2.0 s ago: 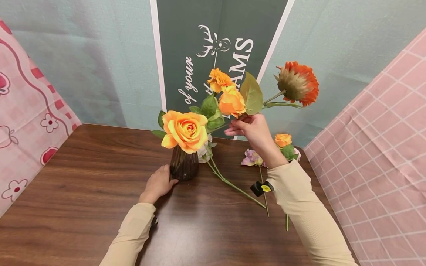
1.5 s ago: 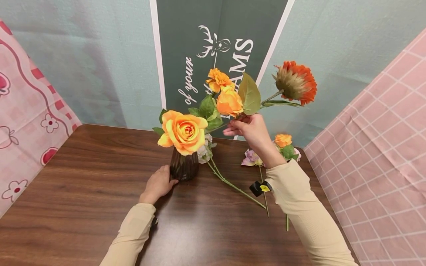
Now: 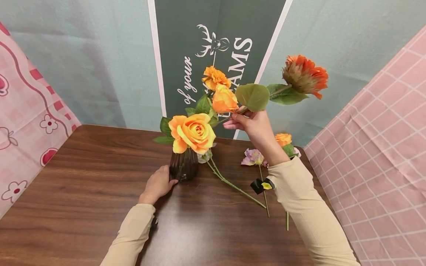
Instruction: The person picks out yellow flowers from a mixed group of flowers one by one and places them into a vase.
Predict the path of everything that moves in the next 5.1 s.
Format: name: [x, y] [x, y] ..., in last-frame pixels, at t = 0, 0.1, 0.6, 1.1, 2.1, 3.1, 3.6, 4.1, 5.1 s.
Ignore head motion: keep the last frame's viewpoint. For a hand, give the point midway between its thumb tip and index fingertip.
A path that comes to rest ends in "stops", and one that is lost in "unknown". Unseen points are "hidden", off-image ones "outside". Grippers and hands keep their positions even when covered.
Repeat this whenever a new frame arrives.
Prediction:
red-orange sunflower: [298, 80] [296, 79] [290, 79] [293, 78] [301, 66] [282, 68] [275, 77] stops
right hand: [237, 112] [237, 112] [232, 110] [233, 111] [241, 108] [228, 110] [223, 117] stops

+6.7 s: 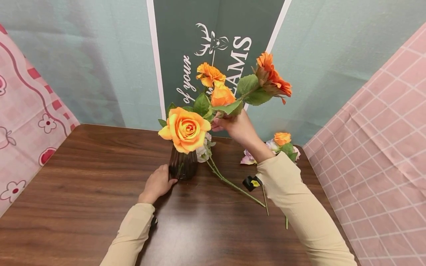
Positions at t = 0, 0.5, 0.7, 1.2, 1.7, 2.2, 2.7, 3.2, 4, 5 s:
red-orange sunflower: [265, 81] [265, 83] [264, 83] [264, 82] [263, 82] [256, 79] [251, 86] [250, 87] [246, 89] [244, 87]
right hand: [217, 116] [217, 117] [218, 118] [217, 117] [215, 118] [213, 124] [208, 126] [209, 130] [205, 132] [205, 131]

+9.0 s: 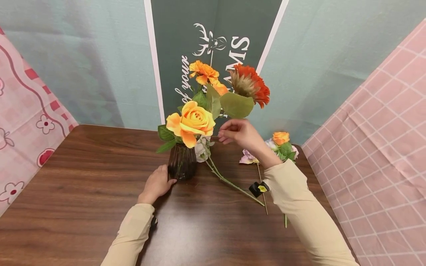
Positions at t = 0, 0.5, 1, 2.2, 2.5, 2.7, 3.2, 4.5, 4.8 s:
half-open yellow rose with leafy stem: [284, 150] [284, 150] [284, 150] [284, 150] [284, 155] [283, 155] [282, 154] [278, 154] [276, 155]
right hand: [223, 132] [244, 140] [263, 153] [294, 182] [292, 185] [294, 186] [295, 185] [289, 184] [288, 181]

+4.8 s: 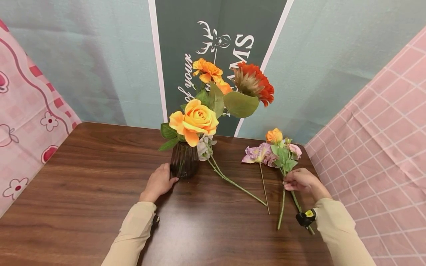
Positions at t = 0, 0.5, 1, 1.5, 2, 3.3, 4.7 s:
half-open yellow rose with leafy stem: [282, 154] [277, 155] [279, 151] [281, 145] [285, 136] [293, 116] [273, 88]
right hand: [290, 181] [287, 180] [286, 176] [278, 166] [273, 155] [265, 122] [232, 113]

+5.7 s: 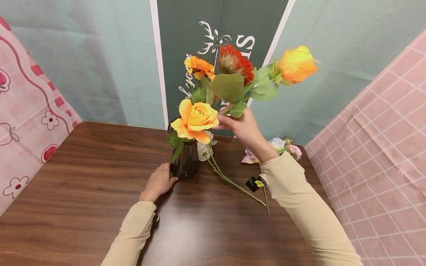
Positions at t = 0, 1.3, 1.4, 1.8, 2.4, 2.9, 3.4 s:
half-open yellow rose with leafy stem: [260, 86] [256, 115] [256, 116] [255, 115] [253, 110] [249, 110] [248, 110]
right hand: [221, 113] [217, 131] [217, 130] [217, 128] [214, 129] [211, 128] [210, 127]

